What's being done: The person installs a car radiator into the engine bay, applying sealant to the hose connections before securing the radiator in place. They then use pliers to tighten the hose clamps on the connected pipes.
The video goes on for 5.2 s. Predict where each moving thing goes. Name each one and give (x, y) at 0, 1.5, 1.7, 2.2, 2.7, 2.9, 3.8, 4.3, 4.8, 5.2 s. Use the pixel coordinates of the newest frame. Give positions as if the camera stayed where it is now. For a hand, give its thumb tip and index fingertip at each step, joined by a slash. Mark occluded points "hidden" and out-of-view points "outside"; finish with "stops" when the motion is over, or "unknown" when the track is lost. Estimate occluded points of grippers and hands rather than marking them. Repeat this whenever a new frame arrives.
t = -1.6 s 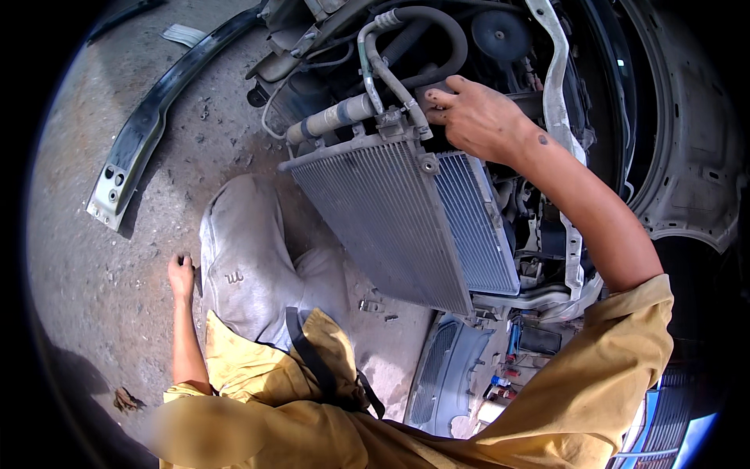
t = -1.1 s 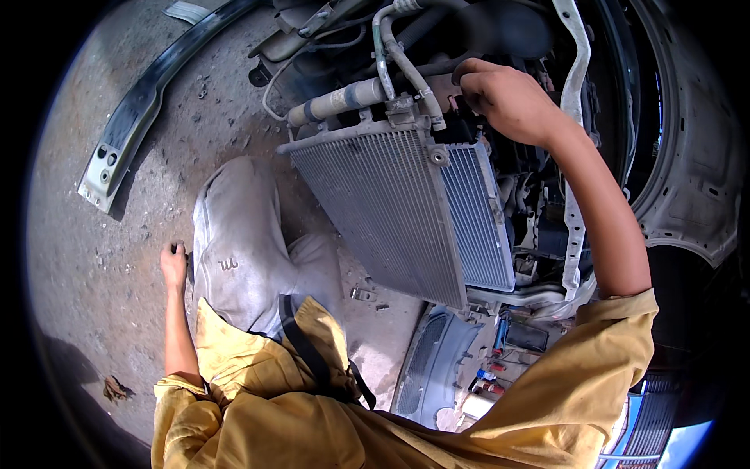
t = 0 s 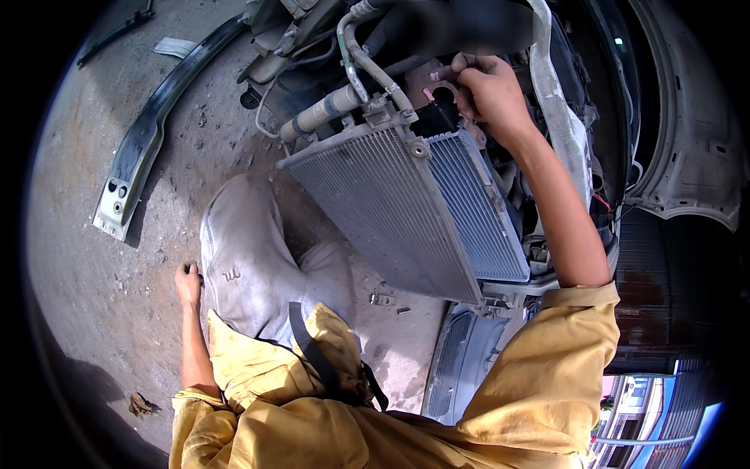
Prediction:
thin grey rubber hose: (404, 66) hidden hidden hidden (413, 79) (413, 79) (397, 73) (399, 80) stops
left hand: (190, 264)/(192, 263) (166, 239)/(168, 237) (207, 146)/(211, 139) (360, 106)/(378, 71) (406, 80)/(416, 66) (405, 78)/(416, 65) (390, 74)/(395, 60) (391, 77)/(407, 70) stops
right hand: (454, 73)/(445, 73) (444, 213)/(457, 197) (462, 261)/(463, 251) (473, 306)/(475, 296) (469, 239)/(475, 226) (471, 242)/(479, 230) (491, 164)/(495, 159) (458, 151)/(466, 150) stops

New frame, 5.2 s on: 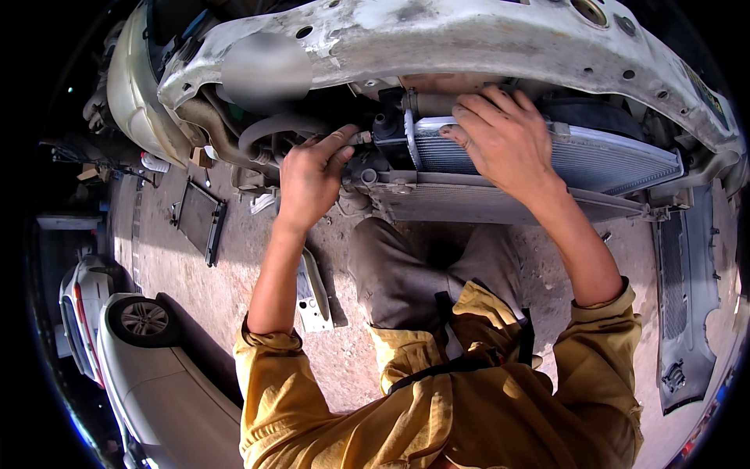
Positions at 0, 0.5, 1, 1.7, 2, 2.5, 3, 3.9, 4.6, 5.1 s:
thin grey rubber hose: (354, 140) (359, 137) (328, 152) (359, 134) (351, 135) (337, 131) (343, 136) (354, 144) hidden hidden
left hand: (344, 149)/(348, 125) (354, 146)/(360, 123) (316, 172)/(306, 149) (352, 150)/(344, 123) (345, 141)/(338, 121) (334, 136)/(329, 117) (316, 121)/(315, 104) (356, 143)/(357, 131) (377, 164)/(380, 148) (366, 144)/(364, 127)
right hand: (451, 132)/(466, 120) (453, 131)/(464, 111) (483, 157)/(492, 120) (453, 165)/(459, 122) (456, 166)/(458, 123) (535, 254)/(539, 238) (522, 294)/(521, 291) unknown

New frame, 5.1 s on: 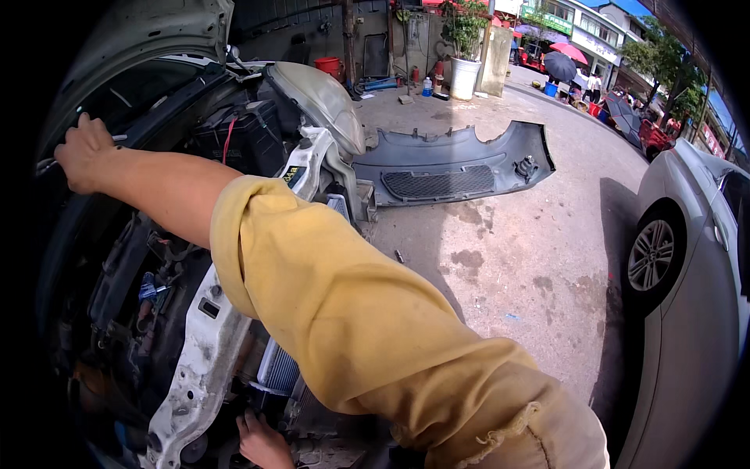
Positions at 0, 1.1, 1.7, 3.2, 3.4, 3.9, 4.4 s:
metal slip-joint pliers: (53, 163) (320, 431) (332, 423) (324, 440) (332, 436) (302, 451) (299, 453)
left hand: (260, 417)/(248, 412) (287, 429)/(300, 405) (304, 415)/(306, 412) (305, 427)/(318, 430) (309, 422)/(321, 424) (280, 427)/(290, 420) (275, 425)/(291, 411)
right hand: (73, 171)/(70, 159) (358, 428)/(335, 416) (350, 427)/(338, 416) (367, 444)/(368, 438) (373, 435)/(371, 428) (337, 436)/(344, 426) (331, 439)/(324, 429)

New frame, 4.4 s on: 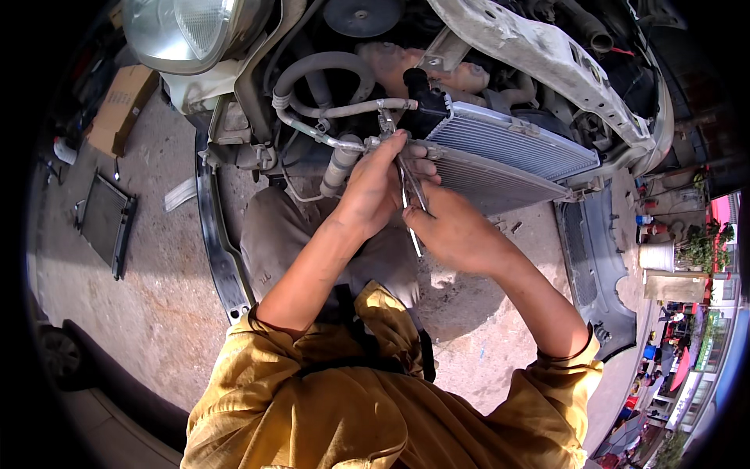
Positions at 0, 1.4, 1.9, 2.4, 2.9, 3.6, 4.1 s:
metal slip-joint pliers: (402, 170) (398, 167) (392, 156) (398, 159) (398, 162) (391, 161) (389, 162)
thin grey rubber hose: (361, 108) (361, 108) (361, 108) (361, 108) (361, 108) (361, 108) (380, 105)
left hand: (398, 133)/(421, 151) (394, 138)/(380, 164) (377, 125)/(369, 123) (383, 129)/(383, 126) (395, 179)/(396, 171) (374, 147)/(371, 131) (370, 116)/(375, 99)
right hand: (410, 208)/(408, 196) (386, 192)/(389, 208) (392, 196)/(402, 216) (400, 200)/(412, 200) (395, 204)/(409, 180) (387, 205)/(398, 199) (382, 206)/(399, 219)

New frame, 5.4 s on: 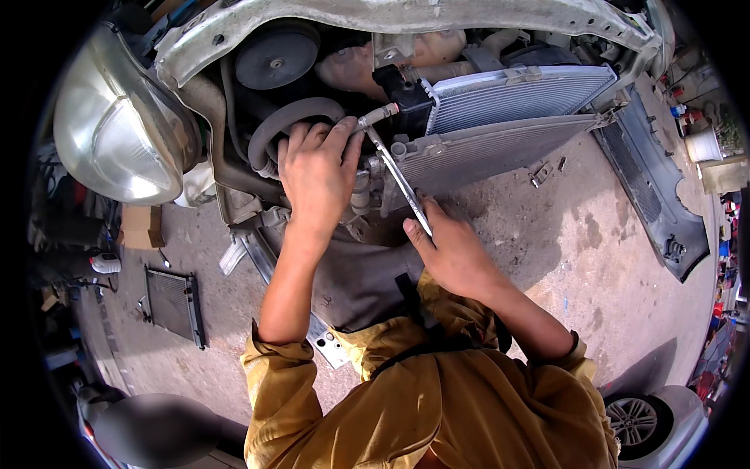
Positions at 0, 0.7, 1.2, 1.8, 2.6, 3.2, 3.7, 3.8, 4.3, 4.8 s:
left hand: (356, 136)/(347, 116) (359, 135)/(352, 119) (363, 134)/(348, 125) (363, 133)/(342, 134) (358, 136)/(351, 118) (358, 130)/(356, 112) unknown
right hand: (407, 222)/(422, 205) (408, 217)/(418, 209) (403, 220)/(408, 221) (399, 221)/(404, 221) (401, 219)/(409, 223) (415, 208)/(425, 215) (416, 207)/(430, 206) (416, 207)/(430, 203) (414, 211)/(422, 208) (414, 211)/(425, 216)

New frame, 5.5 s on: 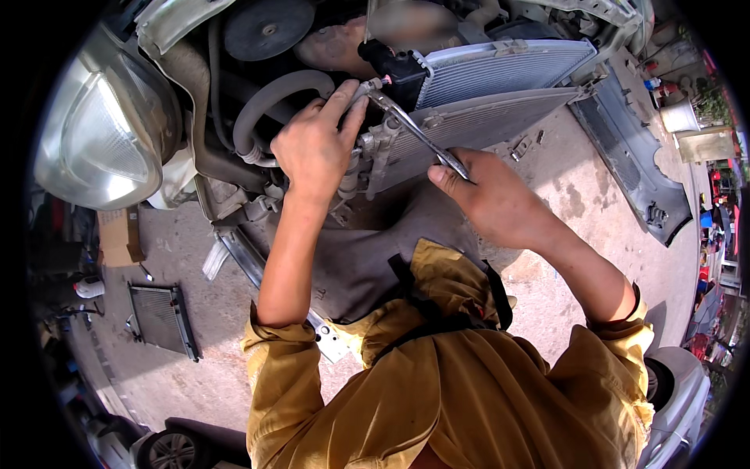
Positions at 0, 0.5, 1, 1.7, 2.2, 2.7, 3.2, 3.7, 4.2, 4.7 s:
metal slip-joint pliers: (415, 130) (419, 123) (413, 134) (414, 135) (423, 118) (417, 127) (410, 135) (433, 115) (435, 115) (428, 125)
right hand: (430, 170)/(454, 184) (441, 157)/(465, 177) (425, 174)/(442, 189) (424, 168)/(447, 190) (445, 140)/(477, 162) (436, 161)/(461, 185) (426, 173)/(440, 186) (444, 131)/(473, 158) (445, 129)/(477, 148) (438, 148)/(462, 172)

